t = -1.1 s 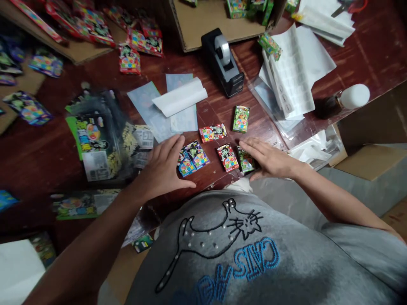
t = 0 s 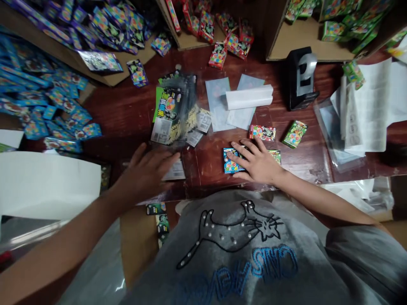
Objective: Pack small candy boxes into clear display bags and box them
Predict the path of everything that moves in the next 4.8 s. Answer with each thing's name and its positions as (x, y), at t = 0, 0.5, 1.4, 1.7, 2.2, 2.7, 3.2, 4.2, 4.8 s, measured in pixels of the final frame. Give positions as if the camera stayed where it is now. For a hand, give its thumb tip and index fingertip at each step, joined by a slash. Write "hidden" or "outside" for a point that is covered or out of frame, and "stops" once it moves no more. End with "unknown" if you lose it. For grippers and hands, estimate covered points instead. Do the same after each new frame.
purple candy box: (244, 158) (243, 158) (241, 157) (239, 160) (236, 156) hidden hidden hidden hidden
red candy box: hidden hidden hidden (252, 159) (250, 151) (243, 155) (245, 156) hidden hidden
green candy box: (275, 157) (275, 157) hidden hidden (265, 152) (259, 157) (254, 158) (252, 154) hidden
printed clear display bag: (159, 169) (197, 173) (201, 166) (203, 165) (209, 162) (211, 160) (216, 160) (222, 157) (237, 160)
left hand: (172, 176)/(184, 155) (212, 177)/(208, 152) (221, 179)/(221, 148) (222, 177)/(222, 148) (227, 173)/(226, 147) (229, 173)/(231, 143) (237, 172)/(237, 144) (241, 168)/(243, 141) (238, 139)/(237, 122)
right hand: (233, 177)/(225, 155) (233, 171)/(229, 150) (244, 171)/(235, 149) (245, 173)/(233, 154) (256, 168)/(248, 141) (251, 168)/(240, 150) (247, 170)/(236, 149) (251, 167)/(243, 143) (253, 138)/(247, 132)

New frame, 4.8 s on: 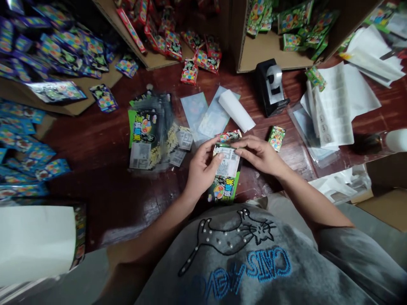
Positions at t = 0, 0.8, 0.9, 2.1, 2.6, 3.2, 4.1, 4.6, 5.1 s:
printed clear display bag: (225, 175) (212, 177) (213, 176) (221, 179) stops
curled white backing paper: (237, 110) (237, 110) (237, 110) (267, 137) (291, 154) (359, 178) hidden hidden hidden
white sheet of sticker labels: hidden hidden hidden hidden hidden hidden hidden (265, 127) (250, 122)
left hand: (222, 154)/(219, 138) (201, 154)/(205, 154) (204, 154)/(204, 154) (255, 125)/(248, 106) (275, 148)/(282, 133) (267, 156)/(268, 144) (276, 158)/(279, 155) (274, 137)/(264, 119) (251, 133)/(241, 117)
right hand: (235, 153)/(229, 146) (219, 157)/(214, 152) (216, 156)/(215, 156) (288, 128)/(271, 142) (310, 160)/(327, 140) (366, 179)/(378, 186) (365, 127)/(357, 128) (344, 141)/(403, 117) (331, 133)/(358, 108)

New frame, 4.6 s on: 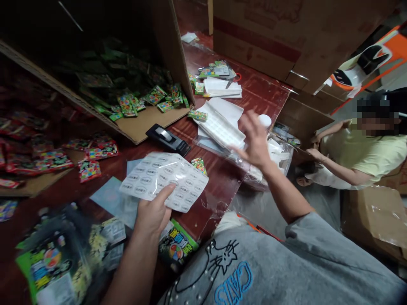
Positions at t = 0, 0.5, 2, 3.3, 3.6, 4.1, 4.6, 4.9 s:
printed clear display bag: (172, 243) (172, 243) (172, 243) (172, 243) (172, 243) (164, 254) (160, 259) (163, 257)
white sheet of sticker labels: (164, 180) (152, 184) (196, 215) (196, 204) (201, 201) stops
left hand: (178, 181)/(168, 171) (154, 194)/(146, 183) (174, 203)/(175, 203) (175, 193)/(178, 193) (165, 204)/(160, 203) (138, 243)/(143, 235) (131, 251)/(135, 244) (140, 248)/(136, 246)
right hand: (228, 148)/(236, 121) (212, 151)/(215, 129) (191, 194)/(192, 187) (201, 185)/(194, 149) (203, 182)/(195, 149) (136, 239)/(110, 210) (133, 245)/(84, 236) (139, 246)/(100, 227)

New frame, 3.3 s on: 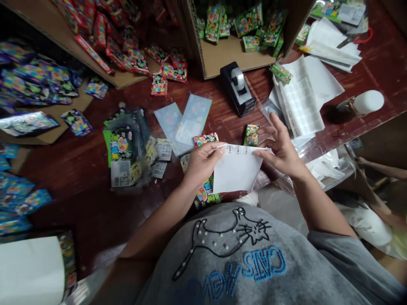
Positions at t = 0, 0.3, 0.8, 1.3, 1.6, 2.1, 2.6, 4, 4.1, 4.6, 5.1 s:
printed clear display bag: (201, 186) (201, 186) (194, 192) (189, 194) (191, 194) (168, 165) (192, 193) (171, 208) (174, 208) (157, 212) (76, 231)
white sheet of sticker labels: (237, 169) (241, 167) (245, 165) stops
printed clear display bag: hidden hidden hidden hidden hidden hidden hidden hidden hidden (90, 173) (126, 154)
left hand: (228, 148)/(226, 148) (211, 152)/(206, 148) (180, 171)/(185, 166) (175, 173)/(178, 169) (183, 176)/(178, 172) (147, 185)/(131, 171) (185, 189)/(178, 170) (162, 194)/(161, 191) (163, 194)/(162, 191) (133, 203)/(135, 197) (137, 166)/(101, 152)
right hand: (256, 154)/(270, 111) (254, 152)/(270, 112) (185, 168)/(174, 130) (178, 170)/(152, 141) (182, 173)/(163, 141) (203, 157)/(221, 124) (196, 175)/(203, 143) (165, 196)/(164, 182) (166, 195)/(169, 189) (140, 196)/(140, 184) (118, 150)/(121, 131)

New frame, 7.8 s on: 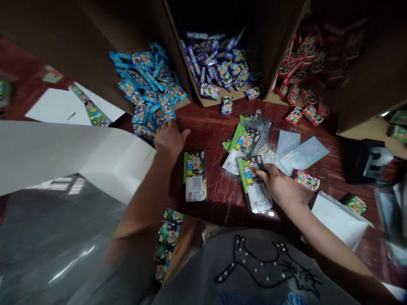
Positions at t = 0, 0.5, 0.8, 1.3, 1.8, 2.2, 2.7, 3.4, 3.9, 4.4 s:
white sheet of sticker labels: (337, 225) (337, 225) (337, 225) (337, 225) (337, 225) (337, 225) (337, 225) (337, 225) (323, 221) (313, 220)
blue candy box: hidden hidden (177, 123) (293, 185) (290, 192) (303, 198) (306, 204) stops
purple candy box: (227, 105) (238, 104) (247, 104) (301, 199) (300, 200) (304, 198) (314, 200) stops
red candy box: (307, 180) (307, 180) (307, 180) (307, 180) (307, 180) (307, 180) (311, 180) (323, 203) hidden hidden
green candy box: (355, 205) (355, 205) (355, 205) (355, 205) (355, 205) (355, 205) (358, 203) (351, 203) (343, 206) (362, 210)
right hand: (260, 171)/(266, 168) (222, 116)/(218, 91) (244, 114)/(245, 81) (299, 217)/(307, 181) (295, 212)/(301, 181) (296, 213)/(299, 184) (359, 211)/(356, 188) (373, 212)/(368, 188) (352, 206)/(331, 194) (370, 209)/(351, 200)

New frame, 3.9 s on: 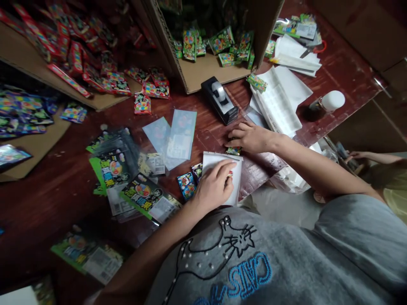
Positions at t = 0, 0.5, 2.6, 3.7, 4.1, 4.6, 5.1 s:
white sheet of sticker labels: (222, 178) (224, 179) (252, 151) stops
printed clear display bag: (150, 200) (150, 200) (164, 214) (171, 210) (176, 207) (180, 200) (173, 203)
purple candy box: (198, 172) (198, 172) hidden (190, 190) (189, 194) hidden hidden
red candy box: hidden hidden hidden (202, 166) (202, 166) (206, 177) (198, 184)
green candy box: (233, 149) (243, 141) (226, 154) (226, 154) (226, 154) hidden hidden
left hand: (230, 179)/(238, 166) (227, 178)/(231, 160) (175, 219)/(164, 191) (190, 214)/(172, 192) (192, 212)/(175, 191) (195, 206)/(179, 184) (191, 207)/(177, 184)
right hand: (237, 145)/(225, 146) (245, 137)/(236, 140) (201, 191)/(189, 177) (203, 198)/(182, 179) (205, 206)/(180, 179) (215, 190)/(199, 170) (207, 192)/(189, 178)

